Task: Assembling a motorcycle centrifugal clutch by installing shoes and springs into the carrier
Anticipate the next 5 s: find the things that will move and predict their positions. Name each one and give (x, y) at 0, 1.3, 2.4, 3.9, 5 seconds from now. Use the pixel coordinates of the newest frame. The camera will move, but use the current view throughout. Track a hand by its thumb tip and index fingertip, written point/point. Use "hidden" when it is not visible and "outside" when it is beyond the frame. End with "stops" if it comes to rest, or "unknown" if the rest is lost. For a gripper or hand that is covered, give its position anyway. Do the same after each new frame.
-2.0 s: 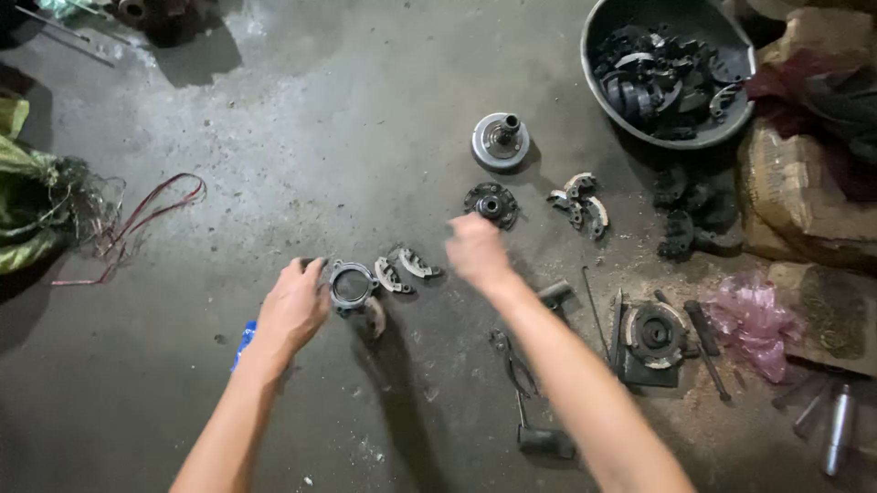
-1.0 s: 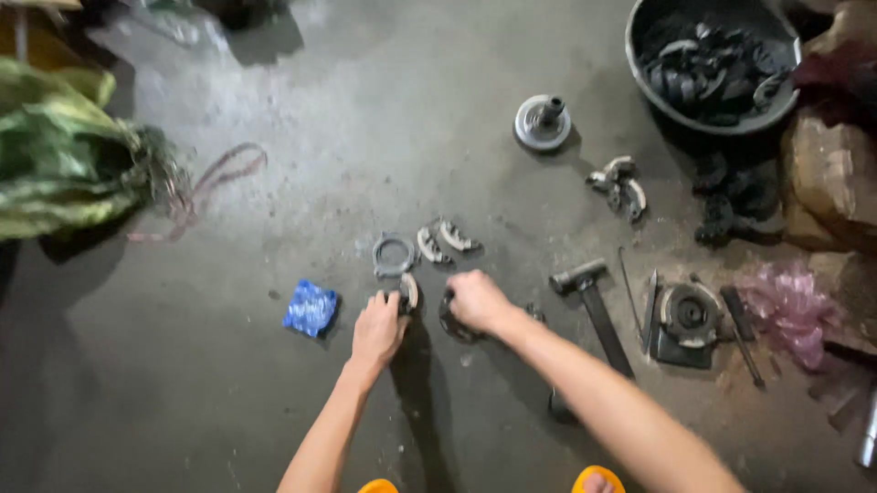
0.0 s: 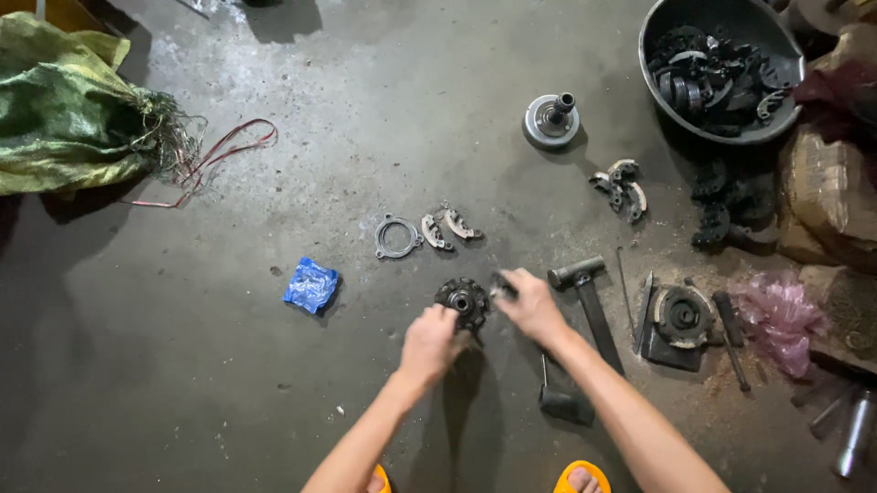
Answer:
round black clutch carrier: (462, 303) (457, 296) (447, 288) (447, 288) (450, 300)
curved clutch shoe: (466, 338) (496, 329) (489, 336) (410, 312) (412, 273)
curved clutch shoe: (462, 226) (475, 252) (470, 283) hidden hidden
curved clutch shoe: (434, 233) (434, 233) (434, 233) (475, 306) (469, 306)
left hand: (464, 337)/(455, 319) (440, 311)/(434, 303) (477, 347)/(484, 332) (462, 317)/(461, 309) (452, 319)/(446, 298)
right hand: (496, 303)/(497, 278) (474, 286)/(480, 238) (479, 299)/(471, 273) (489, 318)/(482, 288) (478, 327)/(478, 291)

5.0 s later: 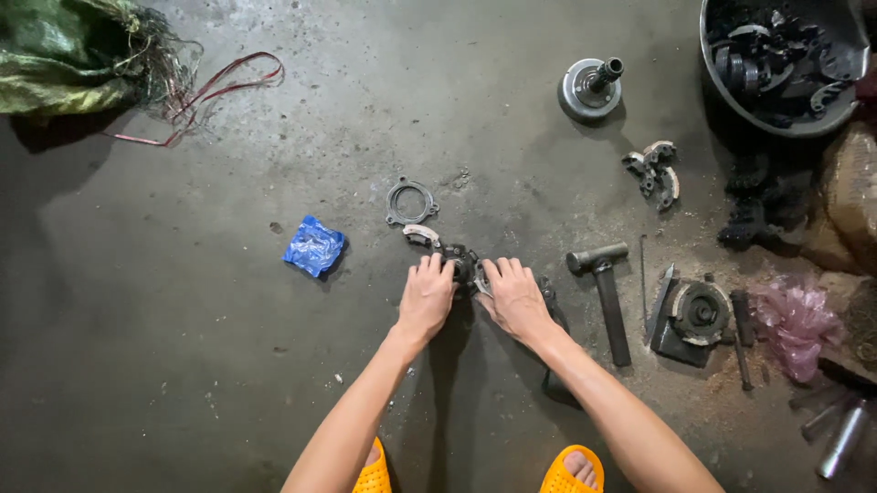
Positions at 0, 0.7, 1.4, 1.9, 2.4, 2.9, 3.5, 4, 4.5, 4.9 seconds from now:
curved clutch shoe: (421, 236) (421, 236) (421, 236) (421, 236) (421, 236) (444, 246) hidden hidden hidden hidden
curved clutch shoe: (482, 279) (489, 282) (480, 278) (463, 242) (455, 248) hidden hidden hidden hidden hidden
left hand: (454, 288)/(451, 265) (448, 280)/(451, 266) (444, 281)/(449, 267) (445, 278)/(447, 265) (443, 278)/(447, 266) (461, 282)/(436, 244) (456, 288)/(445, 246) stops
right hand: (481, 299)/(485, 262) (490, 299)/(489, 265) (472, 261)/(464, 239) (488, 262)/(469, 239) (472, 257)/(460, 223) (490, 301)/(493, 277) (474, 265)/(476, 256) (513, 264)/(520, 234) (498, 245)/(499, 234) (475, 257)/(474, 252)

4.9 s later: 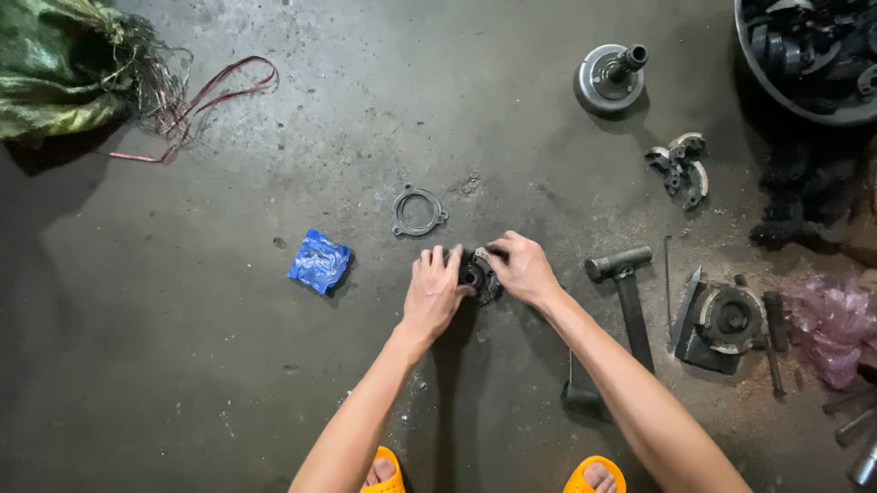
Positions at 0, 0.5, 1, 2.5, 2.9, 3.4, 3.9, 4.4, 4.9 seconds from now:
left hand: (471, 293)/(457, 249) (456, 319)/(463, 243) (472, 303)/(455, 245) (465, 302)/(457, 243) (465, 296)/(456, 243) (471, 303)/(457, 244) (472, 299)/(457, 244) (470, 302)/(458, 246) (467, 310)/(459, 244)
right hand: (490, 258)/(488, 253) (509, 297)/(512, 275) (494, 267)/(487, 255) (495, 261)/(499, 249) (494, 267)/(502, 257) (494, 267)/(496, 254) (531, 267)/(540, 248) (512, 288)/(491, 268) (514, 278)/(512, 237)

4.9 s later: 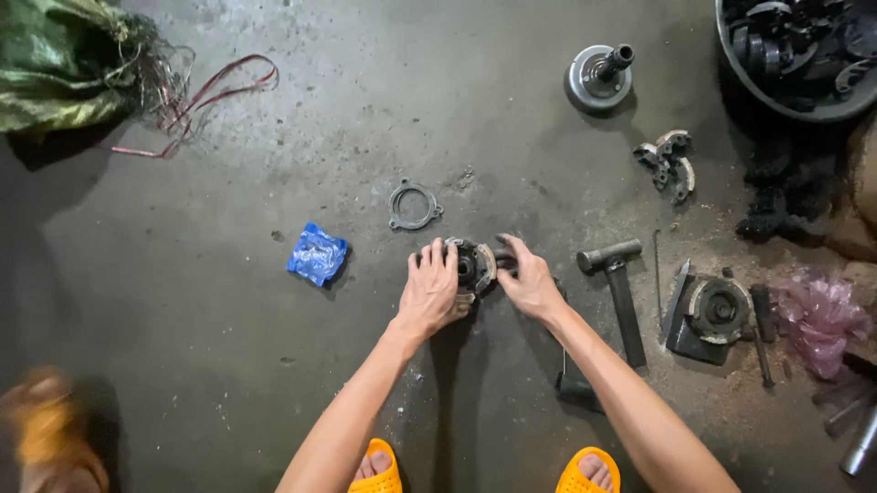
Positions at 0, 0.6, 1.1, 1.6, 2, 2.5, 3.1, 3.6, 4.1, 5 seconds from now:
round black clutch carrier: (465, 267) (478, 264) (483, 267) (500, 275) (482, 276) (453, 238) (492, 241) (459, 214) stops
left hand: (461, 308)/(449, 244) (512, 321)/(465, 217) (508, 320)/(479, 230) (518, 341)/(485, 215) (511, 328)/(486, 246) (459, 280)/(474, 207) (520, 296)/(529, 241) (540, 316)/(557, 267) unknown
right hand: (503, 273)/(499, 235) (501, 261)/(490, 274) (494, 304)/(498, 232) (527, 280)/(489, 238) (494, 302)/(491, 244) (518, 276)/(524, 255) (548, 310)/(544, 300) (757, 458)/(754, 441) outside outside

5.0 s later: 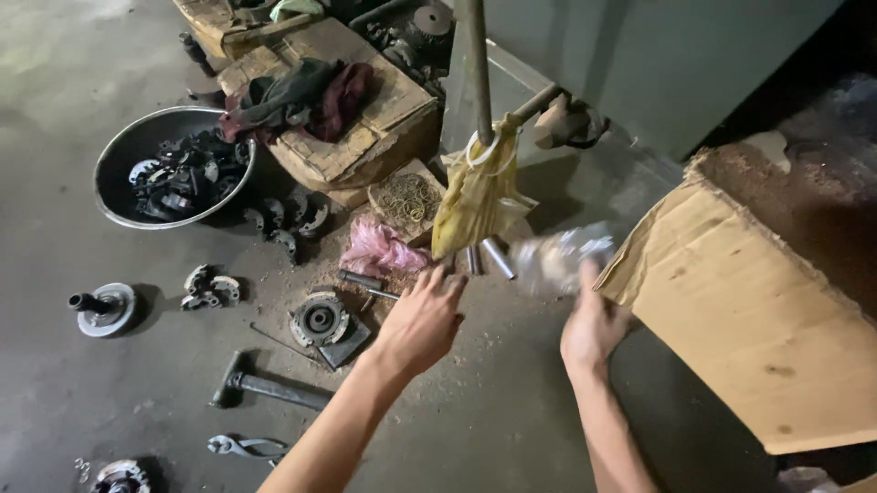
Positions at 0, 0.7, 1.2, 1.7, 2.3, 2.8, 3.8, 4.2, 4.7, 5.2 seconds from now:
yellow plastic bag: (478, 192) (478, 192) (485, 198) (469, 214) (477, 199) (495, 198) (488, 203) (469, 200) (491, 206) (495, 201)
clear packet of small parts: (559, 260) (302, 412) outside (240, 482) stops
small clear packet of brown parts: hidden hidden hidden hidden (531, 212) (513, 311) (451, 401) stops
left hand: (450, 313)/(459, 280) (324, 415)/(316, 426) outside/(242, 485) (430, 294)/(435, 258) (456, 269)/(463, 234) (359, 355)/(365, 327) (451, 251)/(462, 235) (459, 255)/(470, 247) (447, 255)/(458, 246) (446, 258)/(456, 252)
right hand: (577, 260)/(603, 262) (523, 208)/(521, 200) (512, 220)/(512, 224) (492, 239)/(493, 229) (539, 209)/(540, 212) (506, 314)/(513, 303) (512, 242)/(503, 222) (483, 210)/(483, 225) (506, 219)/(501, 212) (516, 203)/(518, 201)

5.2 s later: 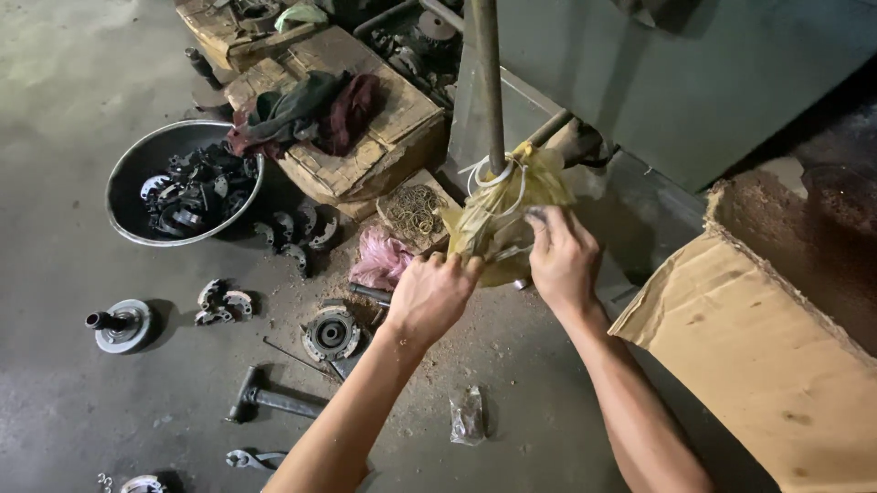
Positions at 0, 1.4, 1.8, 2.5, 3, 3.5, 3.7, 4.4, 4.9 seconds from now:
yellow plastic bag: (502, 212) (485, 215) (484, 216) (498, 212) (504, 217) (484, 220) (469, 218) (497, 212) (497, 212)
clear packet of dark parts: (513, 240) (545, 354) (512, 417) stops
larger clear bag of metal parts: hidden hidden hidden (496, 244) (506, 244) (498, 241) (519, 243) (452, 330) (401, 341)
left hand: (454, 276)/(464, 269) (450, 278)/(458, 262) (456, 289)/(461, 278) (445, 291)/(454, 277) (445, 296)/(460, 273) (501, 313)/(501, 276) (476, 299)/(477, 276) (422, 360)/(426, 348) (390, 408)/(371, 371)
right hand: (524, 216)/(526, 215) (538, 349)/(540, 351) (533, 289)/(527, 285) (511, 235)/(504, 231) (530, 227)/(527, 228) (527, 212)/(525, 211) (569, 221)/(569, 223) (471, 294)/(469, 296) (407, 296)/(424, 329)

